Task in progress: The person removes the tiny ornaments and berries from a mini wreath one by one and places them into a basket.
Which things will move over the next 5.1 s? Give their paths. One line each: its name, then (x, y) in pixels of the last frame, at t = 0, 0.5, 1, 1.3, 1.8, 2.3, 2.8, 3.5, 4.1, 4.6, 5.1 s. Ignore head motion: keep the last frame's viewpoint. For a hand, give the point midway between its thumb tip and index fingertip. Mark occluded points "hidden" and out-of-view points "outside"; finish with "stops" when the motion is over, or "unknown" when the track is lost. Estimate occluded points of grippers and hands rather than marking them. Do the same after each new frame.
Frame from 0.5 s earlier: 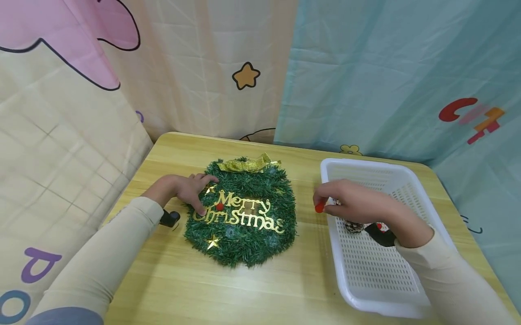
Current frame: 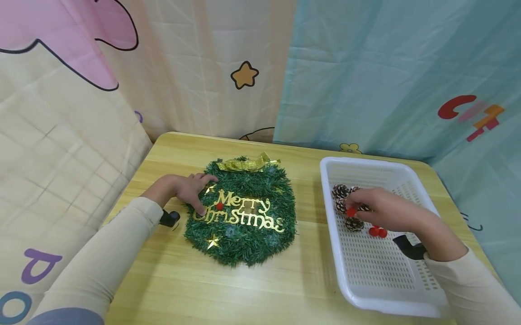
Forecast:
small red berry: (351, 212) (376, 213) (388, 221) (387, 224) stops
right hand: (351, 216) (376, 217) (390, 224) (388, 227) (385, 228) (384, 228) (384, 223) (366, 215) (337, 209) (305, 207) (272, 207)

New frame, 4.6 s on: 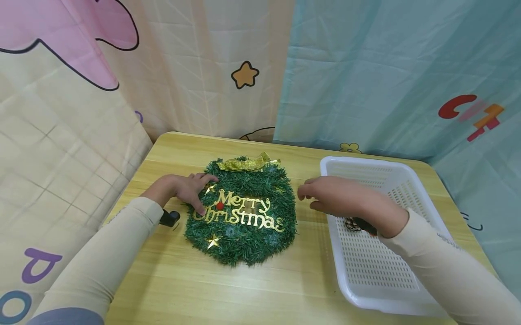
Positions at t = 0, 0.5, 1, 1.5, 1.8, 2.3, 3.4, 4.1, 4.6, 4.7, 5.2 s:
small red berry: (219, 207) (219, 207) (219, 207) (219, 207) (219, 207) (219, 207) (220, 205) (224, 203) (235, 198) (237, 198) (258, 195)
right hand: (304, 206) (271, 207) (240, 206) (232, 207) (225, 209) (217, 207) (216, 209) (220, 206) (234, 199) (237, 199) (256, 196)

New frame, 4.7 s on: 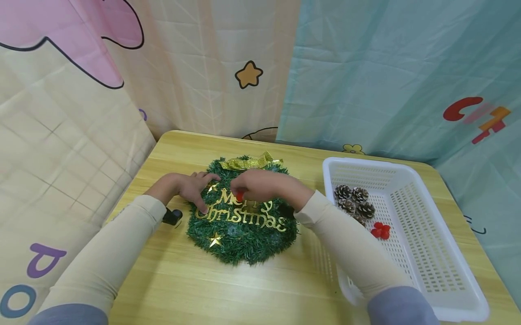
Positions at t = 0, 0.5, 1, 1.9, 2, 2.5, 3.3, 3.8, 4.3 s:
small red berry: (239, 197) (260, 195) (293, 196) (355, 211) (359, 214) (379, 229) (383, 239) stops
right hand: (239, 198) (258, 195) (293, 201) (355, 215) (359, 219) (381, 233) (384, 242) stops

